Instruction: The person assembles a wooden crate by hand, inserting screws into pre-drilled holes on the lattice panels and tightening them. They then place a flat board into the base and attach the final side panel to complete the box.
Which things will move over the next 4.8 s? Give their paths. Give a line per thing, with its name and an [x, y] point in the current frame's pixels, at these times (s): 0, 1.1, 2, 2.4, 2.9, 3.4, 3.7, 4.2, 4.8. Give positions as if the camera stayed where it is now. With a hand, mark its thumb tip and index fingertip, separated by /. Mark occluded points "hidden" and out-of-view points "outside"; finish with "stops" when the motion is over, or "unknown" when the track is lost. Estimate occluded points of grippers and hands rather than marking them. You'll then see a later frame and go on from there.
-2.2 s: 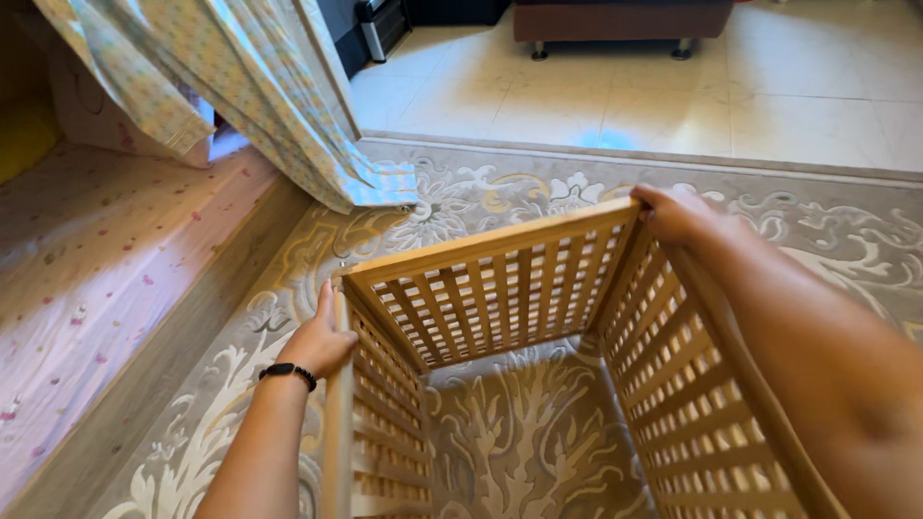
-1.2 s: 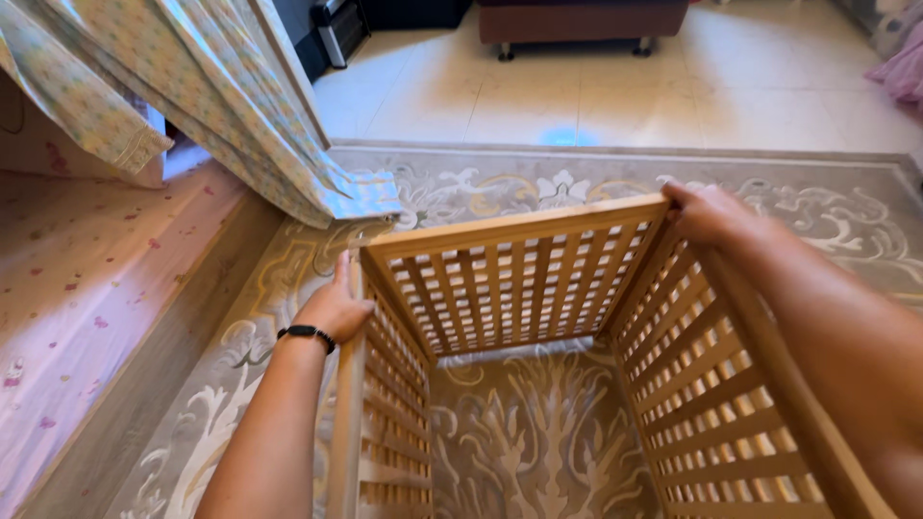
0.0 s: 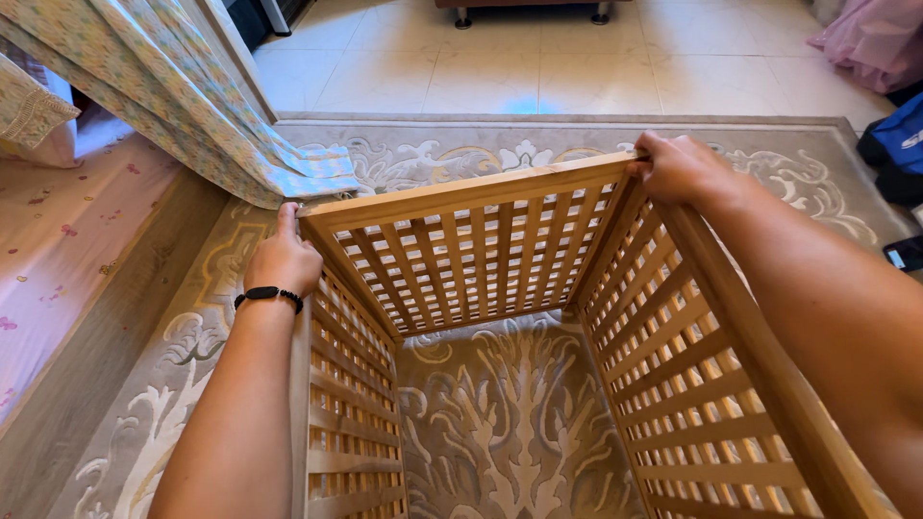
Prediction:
three-sided wooden lattice crate frame: [498, 317] [491, 317] [533, 494] outside outside outside outside stops
left hand: [306, 243]/[290, 205] [308, 223]/[273, 193] outside/[259, 499] outside/[221, 510] outside outside outside outside outside
right hand: [635, 173]/[640, 151] [618, 185]/[647, 135] [824, 459]/[857, 370] [869, 513]/[892, 420] [854, 501]/[877, 408] outside outside outside unknown

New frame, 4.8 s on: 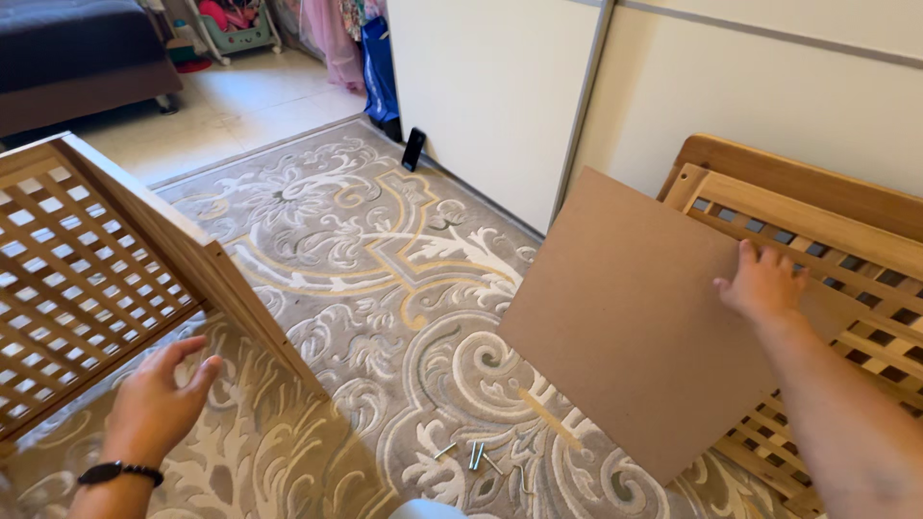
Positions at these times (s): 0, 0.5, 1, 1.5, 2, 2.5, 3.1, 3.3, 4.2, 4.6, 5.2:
flat brown fibreboard: [663, 317] [614, 333] [471, 318] outside outside outside outside outside outside outside outside
left hand: [214, 364]/[196, 347] [211, 365]/[196, 346] [170, 453]/[197, 447] outside outside outside outside outside outside outside outside
right hand: [715, 280]/[749, 239] [630, 242]/[641, 236] [537, 188]/[545, 195] [435, 396]/[437, 407] [428, 420]/[439, 430] [420, 422]/[424, 431] [413, 430]/[421, 442] [416, 432]/[425, 442] [403, 429]/[415, 437] [404, 427]/[416, 436] [409, 424]/[421, 434]

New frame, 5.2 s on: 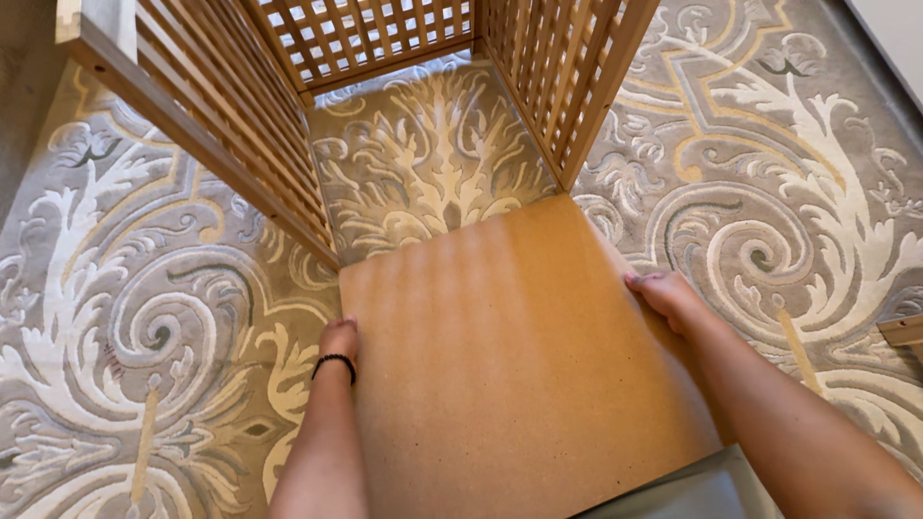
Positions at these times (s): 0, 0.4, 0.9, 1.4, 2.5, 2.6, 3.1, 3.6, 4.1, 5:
flat brown fibreboard: [508, 360] [511, 363] [514, 363] [507, 360] [513, 353] [514, 352] [511, 344] [526, 356] [494, 202] [474, 202]
left hand: [352, 316]/[351, 319] [356, 316]/[354, 320] [355, 316]/[354, 320] [352, 314]/[352, 318] [354, 316]/[354, 322] [355, 315]/[357, 321] [357, 320]/[361, 324] [360, 318]/[365, 320] [270, 191]/[277, 195] [254, 77]/[279, 86]
right hand: [627, 277]/[630, 293] [628, 276]/[633, 291] [627, 276]/[630, 293] [625, 276]/[630, 290] [628, 275]/[632, 290] [625, 274]/[628, 290] [625, 274]/[627, 291] [645, 291]/[653, 314] [686, 193]/[677, 213] [765, 25]/[758, 52]

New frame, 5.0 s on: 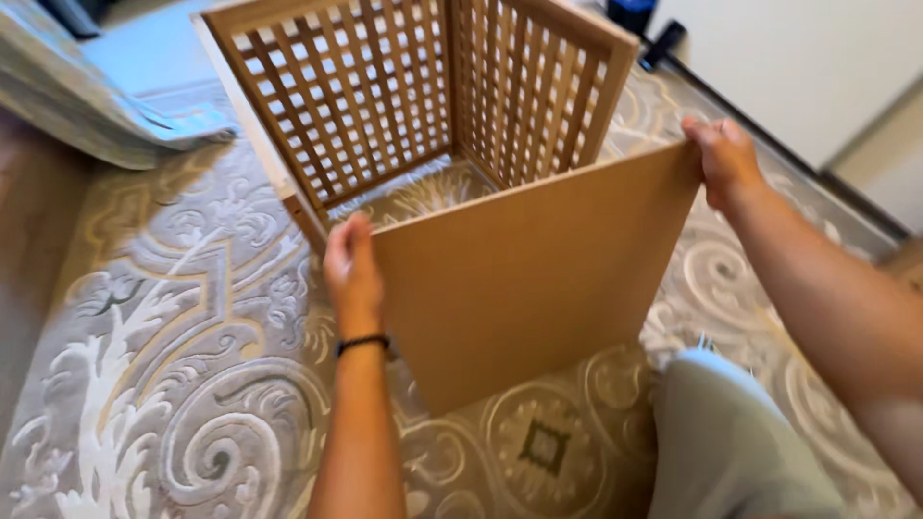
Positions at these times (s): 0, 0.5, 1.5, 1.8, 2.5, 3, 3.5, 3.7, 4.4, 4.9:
flat brown fibreboard: [531, 281] [529, 309] [642, 343] [650, 499] [608, 450] [618, 443] [591, 372] [595, 371] [592, 422] [549, 404]
left hand: [359, 226]/[365, 227] [350, 289]/[365, 285] [406, 407]/[415, 375] outside/[451, 515] outside/[444, 511] outside/[451, 495] [427, 458]/[433, 478] [428, 462]/[436, 475] outside/[460, 508] [447, 477]/[443, 472]
right hand: [699, 118]/[698, 133] [700, 169]/[702, 169] [745, 210]/[736, 263] [772, 392]/[760, 405] [723, 375]/[711, 359] [725, 355]/[702, 344] [731, 284]/[720, 305] [734, 284]/[722, 304] [712, 363]/[685, 346] [665, 352]/[642, 340]

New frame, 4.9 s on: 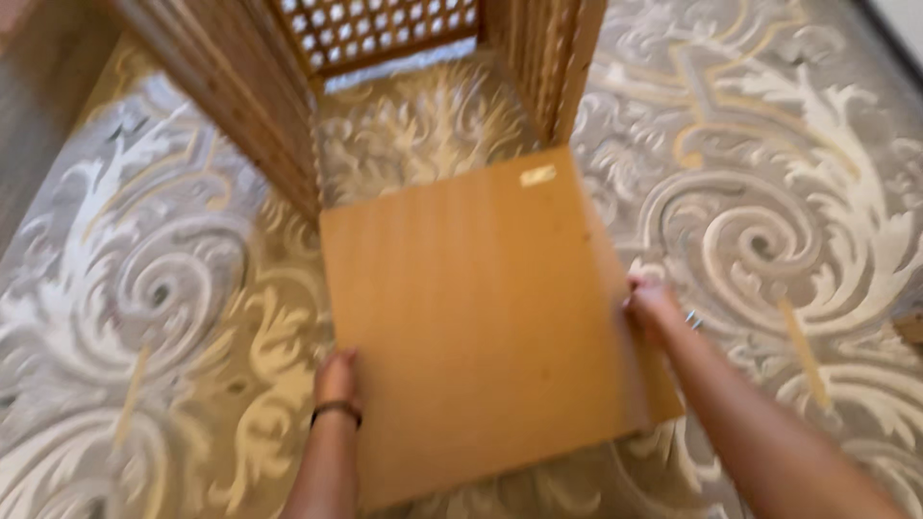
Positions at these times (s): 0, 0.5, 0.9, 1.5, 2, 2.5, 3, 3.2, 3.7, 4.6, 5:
three-sided wooden lattice crate frame: [389, 43] [389, 43] [389, 43] [389, 43] [389, 43] [389, 43] [389, 43] [389, 43] [389, 43] [369, 10] [359, 22]
flat brown fibreboard: [479, 320] [488, 304] [487, 309] [480, 315] [478, 324] [472, 280] [451, 249] [442, 240] [440, 187] [390, 88] [372, 88]
left hand: [352, 350]/[354, 347] [356, 345]/[349, 344] [355, 348]/[349, 346] [355, 351]/[350, 349] [356, 347]/[351, 346] [350, 331]/[349, 320] [355, 297]/[332, 288] [418, 375]/[398, 312] [401, 329]/[401, 280] [349, 214]/[303, 200] [338, 206]/[300, 201]
right hand: [627, 308]/[609, 291] [619, 308]/[605, 287] [620, 310]/[608, 288] [619, 310]/[613, 288] [627, 302]/[620, 278] [599, 264]/[600, 246] [573, 259]/[583, 230] [560, 341]/[542, 281] [556, 288]/[540, 256] [523, 167]/[549, 140] [521, 154]/[547, 141]

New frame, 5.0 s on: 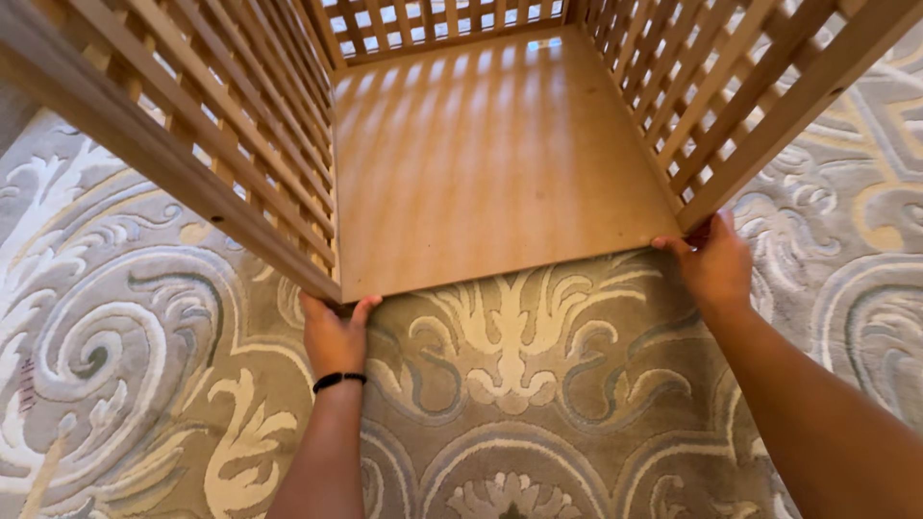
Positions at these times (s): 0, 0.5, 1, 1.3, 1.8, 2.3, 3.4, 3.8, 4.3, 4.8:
three-sided wooden lattice crate frame: [454, 29] [456, 45] [460, 33] [451, 31] outside stops
flat brown fibreboard: [483, 161] [488, 157] [488, 154] [484, 153] [465, 252] stops
left hand: [377, 297]/[322, 285] [374, 292]/[323, 277] [374, 293]/[328, 284] [369, 297]/[340, 300] [380, 301]/[340, 299] [633, 279]/[610, 249] unknown
right hand: [655, 239]/[699, 225] [673, 236]/[696, 224] [671, 235]/[698, 230] [670, 231]/[694, 231] [670, 252]/[690, 245] outside unknown

